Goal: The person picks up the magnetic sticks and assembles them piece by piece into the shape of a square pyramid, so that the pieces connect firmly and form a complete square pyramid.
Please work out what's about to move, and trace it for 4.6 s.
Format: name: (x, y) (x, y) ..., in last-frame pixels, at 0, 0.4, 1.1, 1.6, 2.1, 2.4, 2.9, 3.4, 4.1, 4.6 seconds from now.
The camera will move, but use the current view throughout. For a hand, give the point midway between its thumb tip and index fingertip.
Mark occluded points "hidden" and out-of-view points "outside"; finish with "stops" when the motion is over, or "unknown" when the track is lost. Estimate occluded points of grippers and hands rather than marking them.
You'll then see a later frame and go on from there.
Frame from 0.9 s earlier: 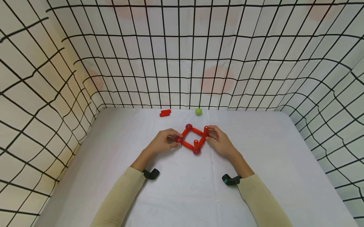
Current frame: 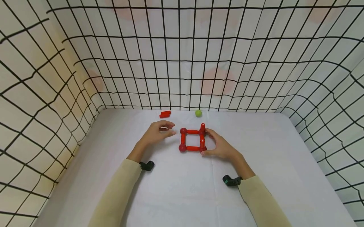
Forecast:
red magnetic stick: (202, 143) (202, 143) (202, 143) (202, 143) (202, 143) (202, 143) (202, 143) (204, 137) (204, 128) (204, 128)
red magnetic stick: (164, 116) (164, 116) (164, 118) (164, 120) (172, 126) (181, 135) (184, 142) (188, 145) (204, 143) (204, 143)
left hand: (177, 129) (172, 118) (168, 119) (169, 121) (176, 126) (183, 136) (186, 142) (183, 137) (188, 149) (185, 141)

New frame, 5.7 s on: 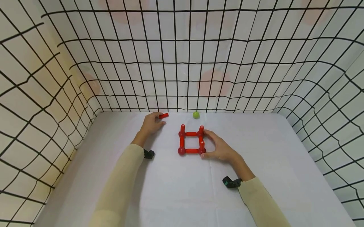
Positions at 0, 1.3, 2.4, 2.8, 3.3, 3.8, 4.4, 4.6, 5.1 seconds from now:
red magnetic stick: (163, 116) (179, 136) (183, 143) (186, 142) (187, 141) (188, 141) (188, 141) (188, 141) (190, 144)
left hand: (167, 118) (181, 136) (185, 143) (189, 142) (189, 140) (189, 135) (191, 138) (191, 138) (188, 131)

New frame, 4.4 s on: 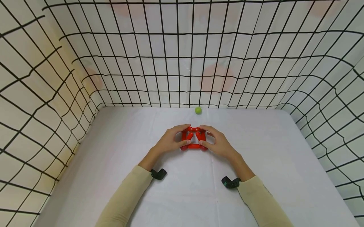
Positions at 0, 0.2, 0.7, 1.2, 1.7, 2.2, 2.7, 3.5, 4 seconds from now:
green magnetic ball: (198, 110) (198, 110) (198, 110) (198, 110) (198, 110) (196, 112) (192, 115) (197, 128) (198, 132)
left hand: (192, 134) (193, 134) (190, 127) (192, 115) (200, 112) (199, 112) (195, 115) (199, 128) (200, 133)
right hand: (202, 135) (202, 135) (203, 139) (205, 141) stops

